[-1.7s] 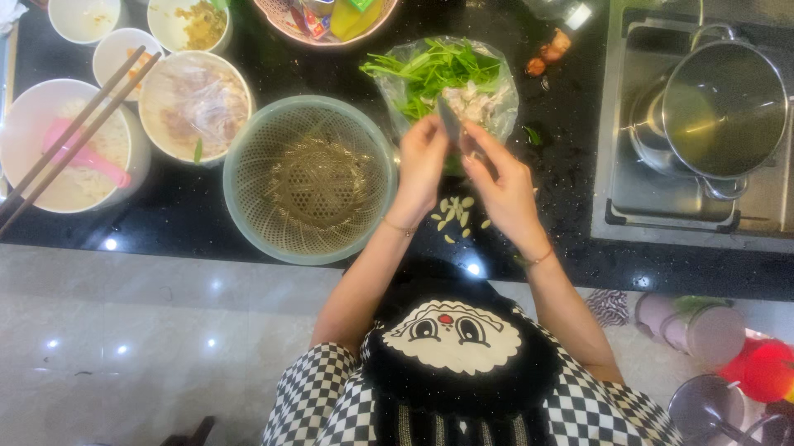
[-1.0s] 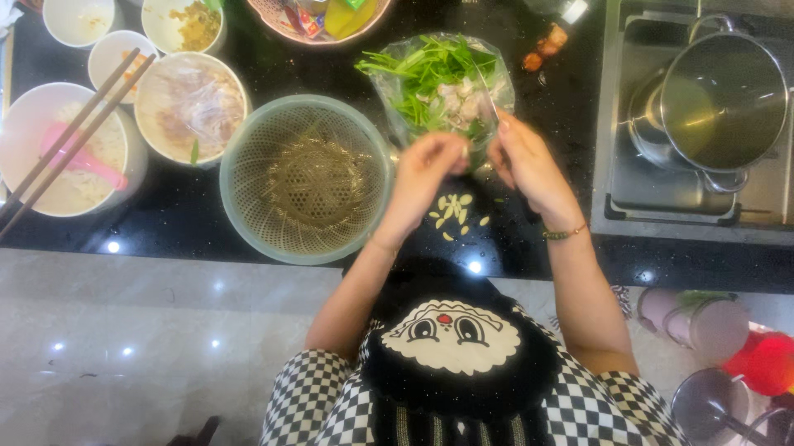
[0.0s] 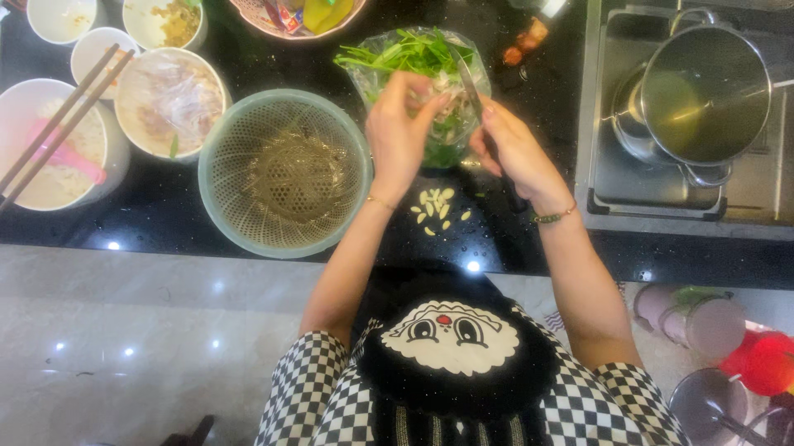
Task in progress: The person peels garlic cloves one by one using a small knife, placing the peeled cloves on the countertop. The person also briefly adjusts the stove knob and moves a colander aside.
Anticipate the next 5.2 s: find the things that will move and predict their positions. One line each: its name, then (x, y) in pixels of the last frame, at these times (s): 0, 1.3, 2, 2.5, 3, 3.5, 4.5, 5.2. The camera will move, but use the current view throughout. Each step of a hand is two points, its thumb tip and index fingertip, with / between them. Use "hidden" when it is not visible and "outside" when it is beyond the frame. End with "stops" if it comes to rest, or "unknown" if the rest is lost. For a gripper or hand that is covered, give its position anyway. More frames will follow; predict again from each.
small knife with black handle: (485, 126) (556, 194) (501, 149) (476, 142) (479, 132) (485, 130) (494, 127) (512, 115)
garlic clove: hidden (504, 170) (490, 133) (457, 108) (464, 108) (473, 116) (483, 107) (462, 108)
left hand: (445, 99)/(424, 93) (505, 175)/(501, 169) (484, 138)/(483, 134) (452, 119)/(450, 112) (457, 120)/(453, 116) (463, 126)/(462, 117) (468, 113)/(475, 100) (445, 103)/(459, 103)
right hand: (487, 108)/(466, 93) (561, 184)/(535, 172) (508, 170)/(501, 130) (471, 141)/(462, 105) (481, 134)/(472, 110) (490, 129)/(482, 123) (498, 119)/(492, 117) (530, 107)/(506, 113)

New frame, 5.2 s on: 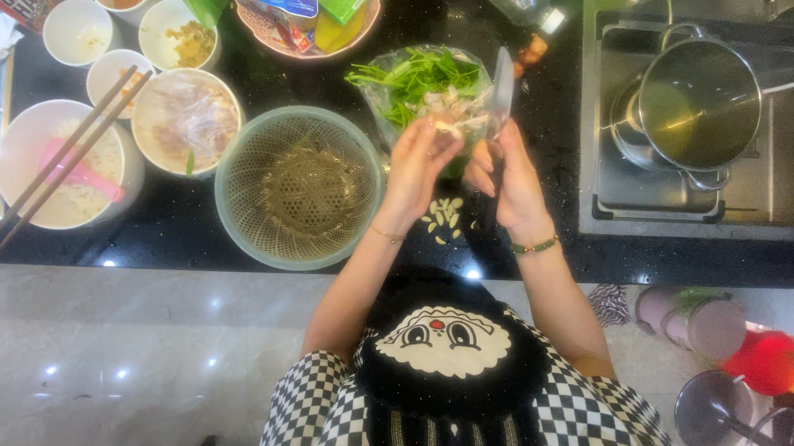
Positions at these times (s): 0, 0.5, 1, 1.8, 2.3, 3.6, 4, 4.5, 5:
small knife with black handle: (494, 134) (475, 133) (457, 148) (467, 136) (460, 146) (468, 141) (463, 137) (457, 146) (459, 155)
garlic clove: (447, 128) (426, 128) (429, 134) (429, 125) (441, 126) (436, 122) (432, 120) (435, 123) (438, 126)
left hand: (429, 123)/(443, 122) (404, 119)/(421, 125) (415, 130)/(428, 131) (418, 132)/(434, 112) (432, 131)/(431, 125) (426, 125)/(434, 116) (423, 124)/(430, 118) (426, 123)/(433, 120) (437, 131)/(449, 123)
right hand: (510, 127)/(488, 132) (482, 129)/(464, 109) (462, 152)/(448, 126) (471, 138)/(463, 102) (464, 145)/(442, 122) (477, 137)/(447, 130) (470, 142)/(453, 114) (460, 147)/(445, 129) (466, 143)/(438, 129)

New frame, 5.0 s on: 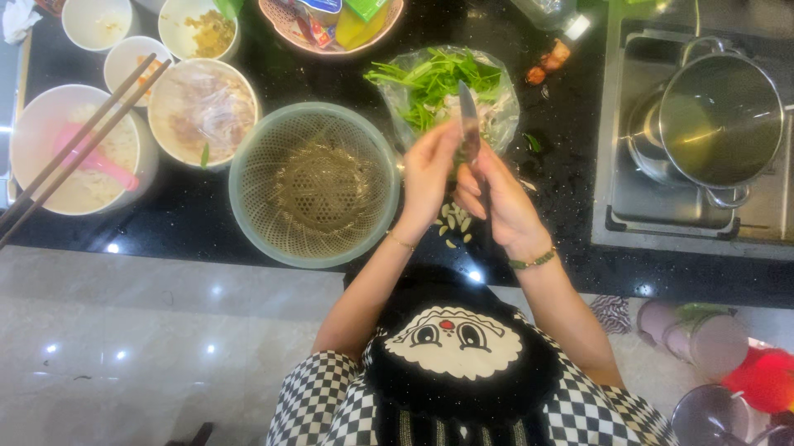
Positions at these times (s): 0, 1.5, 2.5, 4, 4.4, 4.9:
small knife with black handle: (475, 159) (515, 99) hidden (513, 58) (513, 58) (465, 125)
garlic clove: (457, 129) (424, 228) stops
garlic clove: hidden (469, 180) (431, 103) (481, 103) (472, 100) (454, 114)
left hand: (454, 134)/(465, 126) (465, 193)/(468, 182) (418, 114)/(425, 92) (475, 121)/(479, 101) (462, 118)/(462, 90) (446, 114)/(451, 106)
right hand: (483, 148)/(455, 132) (505, 104)/(519, 109) (476, 121)/(503, 67) (487, 103)/(491, 106) (487, 98)/(495, 91) (470, 143)/(466, 99)

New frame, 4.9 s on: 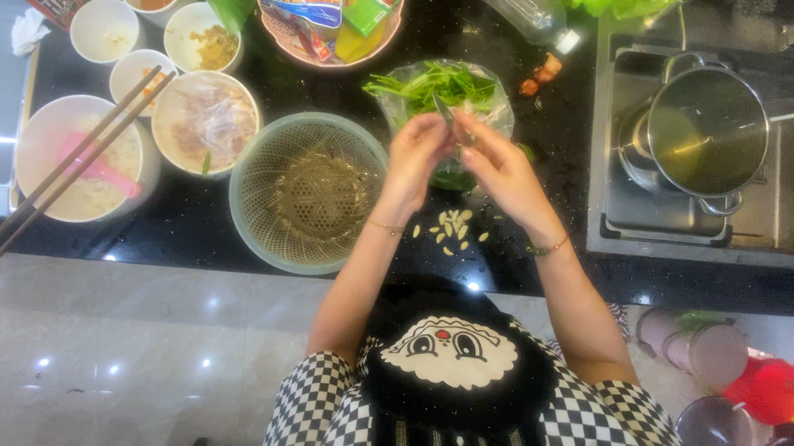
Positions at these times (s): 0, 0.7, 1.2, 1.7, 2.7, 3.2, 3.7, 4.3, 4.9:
small knife with black handle: (459, 139) (456, 140) (475, 166) (475, 167) (485, 155) (478, 161) stops
garlic clove: (448, 126) (441, 125) (455, 124) (455, 125) (465, 123) (459, 121) (462, 129) stops
left hand: (440, 127)/(446, 119) (439, 123)/(446, 118) (447, 126)/(451, 124) (448, 126)/(448, 121) (446, 132)/(453, 119) (448, 133)/(452, 116) (449, 129)/(462, 123) (452, 136)/(459, 130) (451, 135)/(455, 131)
right hand: (463, 156)/(460, 113) (459, 164)/(457, 121) (475, 152)/(462, 134) (472, 152)/(464, 136) (501, 132)/(474, 147) (479, 145)/(463, 123) (485, 146)/(464, 135) (476, 161)/(470, 133) (478, 157)/(468, 131)

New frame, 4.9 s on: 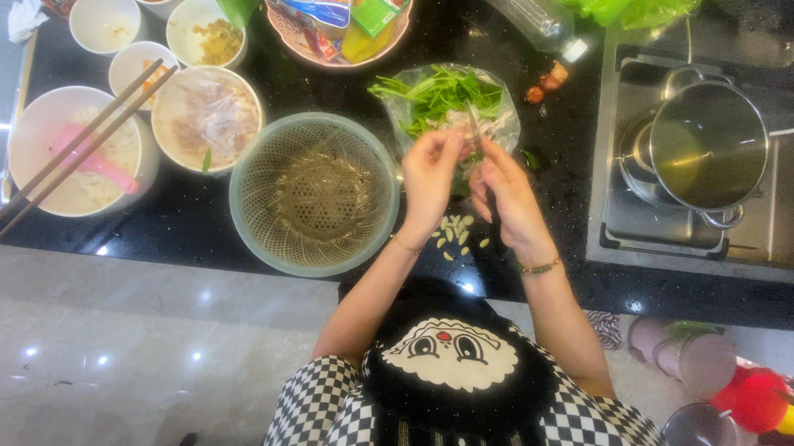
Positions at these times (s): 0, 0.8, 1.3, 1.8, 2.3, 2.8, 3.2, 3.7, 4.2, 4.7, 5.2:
small knife with black handle: (484, 166) (481, 166) (484, 164) (488, 165) (490, 164) (496, 160) (483, 168) (484, 162) (490, 151) (497, 151) (498, 163)
garlic clove: (466, 134) (464, 135) (470, 135) (469, 135) (468, 133) (457, 135) (451, 133) (448, 133) (440, 127) (456, 169) (462, 169)
left hand: (458, 141)/(462, 137) (453, 137)/(452, 126) (462, 146)/(470, 129) (460, 149)/(464, 134) (459, 149)/(464, 126) (448, 141)/(453, 133) (442, 139)/(446, 128) (441, 139)/(444, 129) (431, 136)/(435, 124) (440, 175)/(453, 165) (451, 173)/(459, 165)
right hand: (484, 164)/(474, 137) (483, 160)/(468, 136) (487, 164)/(473, 146) (498, 156)/(486, 172) (506, 152)/(476, 138) (510, 146)/(494, 183) (485, 155)/(470, 150) (487, 153)/(472, 127) (488, 150)/(489, 119) (476, 158)/(470, 148) (472, 170)/(472, 167)

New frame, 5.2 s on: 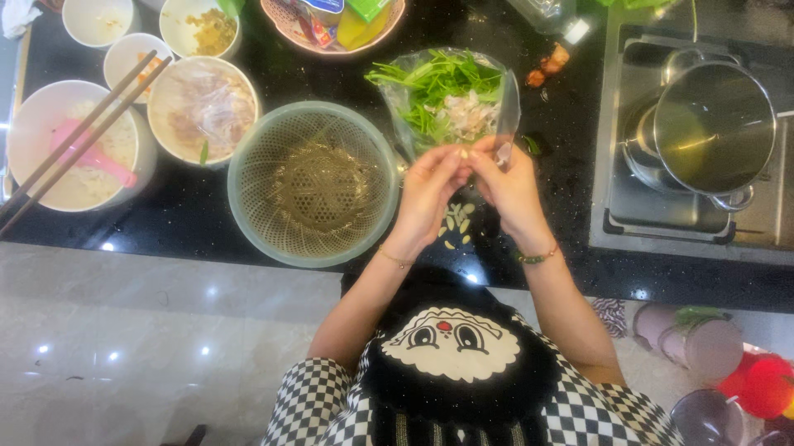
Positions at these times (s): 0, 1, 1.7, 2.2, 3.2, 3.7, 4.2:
small knife with black handle: (501, 146) (467, 172) (500, 181) (612, 212) (519, 143) (496, 151) (506, 142)
garlic clove: (464, 154) (456, 158) (478, 172) hidden hidden hidden hidden
garlic clove: hidden hidden hidden (526, 169) (497, 112) (479, 112) (480, 106)
left hand: (453, 158)/(461, 150) (448, 156)/(459, 160) (476, 172)/(479, 183) (515, 193)/(521, 175) (483, 120)/(487, 112) (473, 120)/(472, 115) (476, 117)/(473, 106)
right hand: (474, 154)/(474, 152) (472, 193)/(470, 148) (505, 188)/(499, 161) (624, 202)/(612, 179) (529, 148)/(512, 115) (502, 145)/(488, 115) (510, 140)/(494, 115)

